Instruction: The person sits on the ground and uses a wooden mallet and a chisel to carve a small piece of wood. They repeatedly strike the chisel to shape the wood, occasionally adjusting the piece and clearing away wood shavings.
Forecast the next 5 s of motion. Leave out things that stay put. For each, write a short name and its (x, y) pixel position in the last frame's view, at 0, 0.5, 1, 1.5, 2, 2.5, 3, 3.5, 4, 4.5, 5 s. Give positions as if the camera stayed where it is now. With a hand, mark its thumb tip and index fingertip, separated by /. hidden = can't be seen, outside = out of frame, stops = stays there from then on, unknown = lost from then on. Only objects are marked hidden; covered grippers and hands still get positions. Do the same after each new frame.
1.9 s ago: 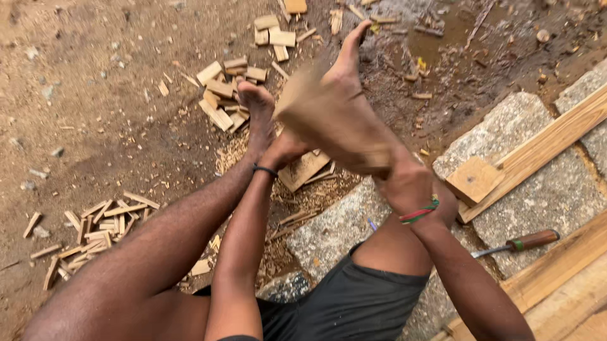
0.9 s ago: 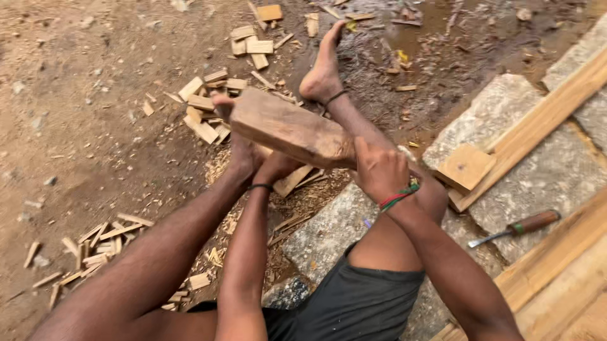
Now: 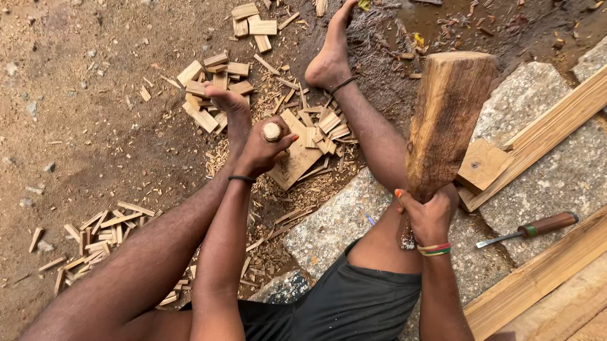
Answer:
wooden mallet: (444, 137) (420, 137) (503, 110) (503, 128) (373, 144) (470, 159) (456, 153) (452, 149) (448, 144) (519, 139) (328, 120)
chisel with round pale-topped handle: (272, 133) (290, 138) (290, 133) (292, 134) (298, 145) (272, 131) (289, 138) (290, 139) (283, 135) (282, 136) (286, 131)
left hand: (297, 138)/(287, 138) (312, 144)/(301, 143) (309, 142)/(300, 140) (309, 145)/(297, 143) (305, 149)/(299, 148) (294, 138)/(283, 138) (307, 145)/(298, 144) (308, 147)/(296, 146) (303, 141)/(292, 141) (301, 142)/(291, 141) (297, 146)/(300, 135)
right hand: (400, 192)/(404, 197) (393, 194)/(417, 182) (401, 173)/(431, 161) (403, 161)/(420, 152) (368, 204)/(393, 177) (413, 205)/(423, 197) (407, 201)/(410, 201) (405, 201)/(409, 200) (401, 199)/(409, 199) (446, 140)/(466, 138) (364, 185)/(378, 148)

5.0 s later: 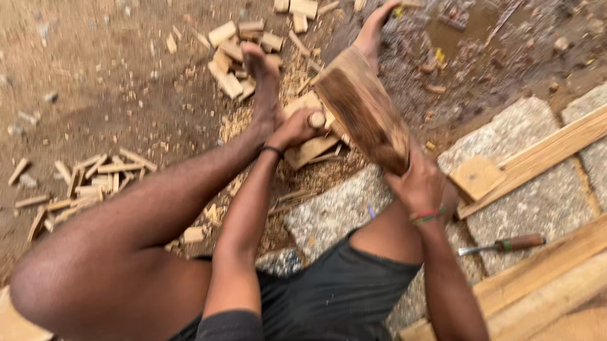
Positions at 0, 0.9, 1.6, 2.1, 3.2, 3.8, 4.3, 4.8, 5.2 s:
wooden mallet: (368, 118) (413, 177) (417, 176) (432, 173) (533, 192) (350, 126) (349, 138) (441, 180) (447, 182)
left hand: (324, 137)/(328, 127) (337, 134)/(326, 130) (336, 139)/(327, 134) (335, 137)/(323, 133) (334, 138)/(321, 134) (329, 137)/(327, 131) (330, 148)/(326, 139) (333, 141)/(324, 136) (335, 137)/(325, 132)
right hand: (387, 184)/(408, 153) (408, 225)/(427, 217) (408, 222)/(428, 215) (412, 218)/(433, 208) (569, 187)/(575, 177) (381, 175)/(403, 161) (383, 191)/(399, 169) (403, 224)/(426, 215) (404, 228)/(413, 224)

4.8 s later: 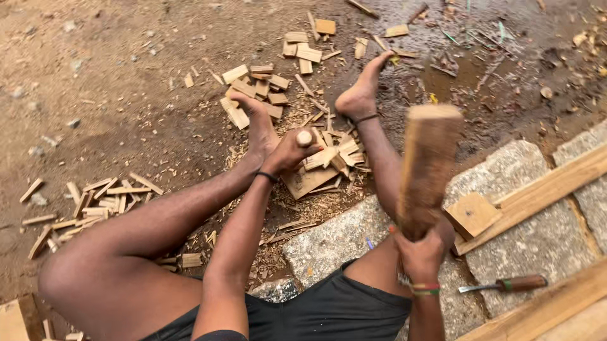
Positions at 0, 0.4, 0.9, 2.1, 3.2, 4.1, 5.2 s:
wooden mallet: (425, 178) (432, 181) (426, 178) (534, 163) (431, 173) (421, 168) (338, 140)
chisel with round pale-topped handle: (304, 139) (306, 134) (310, 135) (306, 130) (303, 126) (300, 128) hidden
right hand: (392, 223)/(413, 214) (394, 228)/(403, 224) (392, 225)/(397, 229) (487, 157)/(513, 149) (395, 221)/(411, 217) (387, 218)/(402, 222) (365, 192)/(384, 166)

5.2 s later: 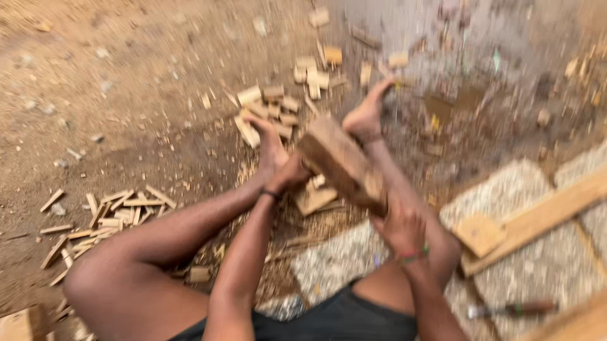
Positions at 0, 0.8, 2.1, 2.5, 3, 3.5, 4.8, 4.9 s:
wooden mallet: (346, 166) (479, 121) (440, 155) (408, 157) (434, 148) (508, 167) (421, 173) (418, 173)
right hand: (370, 217)/(389, 192) (398, 178)/(415, 160) (390, 201)/(405, 203) (380, 205)/(401, 199) (385, 202)/(409, 199) (431, 165)/(448, 159) (385, 219)/(391, 215) (382, 217)/(388, 216)

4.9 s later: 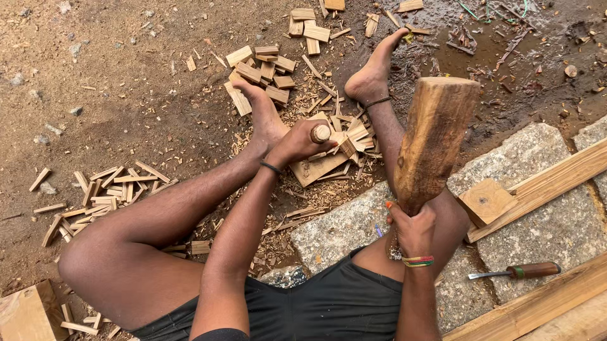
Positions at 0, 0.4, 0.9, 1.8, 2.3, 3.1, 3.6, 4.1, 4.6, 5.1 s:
wooden mallet: (430, 153) (456, 130) (557, 174) (361, 167) (336, 233) (317, 239) stops
chisel with round pale-topped handle: (321, 134) (320, 136) (322, 134) (312, 139) (261, 112) (234, 86) (222, 107) (247, 98) (268, 110) (281, 111)
small wood block: (332, 146) (332, 146) (332, 146) (332, 146) (332, 146) (296, 157) (315, 148) (321, 142) (302, 143) (317, 141)
left hand: (335, 146)/(324, 140) (334, 148)/(322, 141) (336, 148)/(328, 139) (324, 149)/(322, 142) (294, 110)/(281, 111) (260, 78)/(250, 86) (240, 100)/(232, 104) (266, 96)/(255, 100) (284, 110)/(272, 107) (294, 111)/(284, 107)
right hand: (391, 205)/(397, 203) (400, 193)/(424, 201) (493, 163)/(526, 159) (368, 222)/(384, 208) (354, 261)/(361, 250) (299, 164)/(296, 142) (322, 148)/(323, 139) (319, 154)/(323, 141) (303, 157)/(299, 141) (310, 156)/(320, 140)

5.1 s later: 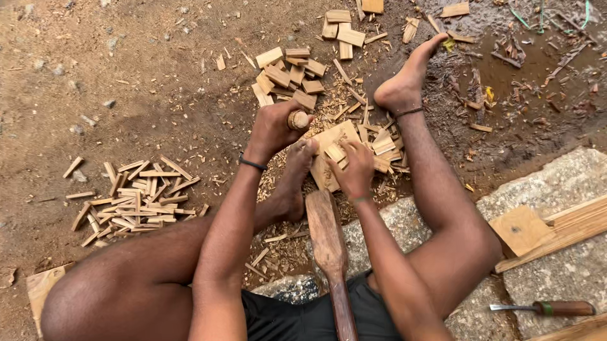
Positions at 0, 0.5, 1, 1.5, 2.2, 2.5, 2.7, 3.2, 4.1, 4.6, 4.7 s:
wooden mallet: (329, 248) (330, 255) (345, 246) (402, 228) (569, 232) (586, 251) (601, 253) (536, 186) (440, 165) (474, 152) (484, 149)
chisel with round pale-topped handle: (299, 120) (339, 127) (337, 134) (333, 138) (341, 134) (339, 137) (340, 136) (338, 135) (322, 130) (333, 134) (336, 135)
left hand: (312, 121)/(303, 115) (358, 134)/(347, 132) (354, 145)/(341, 142) (350, 151)/(340, 144) (354, 150)/(344, 143) (355, 151)/(342, 145) (356, 151)/(342, 144) (353, 149)/(341, 143) (343, 141)/(330, 139) (349, 146)/(339, 141) (351, 146)/(339, 142)
right hand: (328, 164)/(339, 149) (327, 301)/(351, 265) (352, 285)/(356, 271) (395, 282)/(405, 259) (482, 231)/(528, 229) (513, 227)/(575, 234) (540, 223)/(568, 226) (484, 169)/(515, 158) (402, 208)/(426, 199) (416, 203)/(459, 190) (419, 201)/(468, 186)

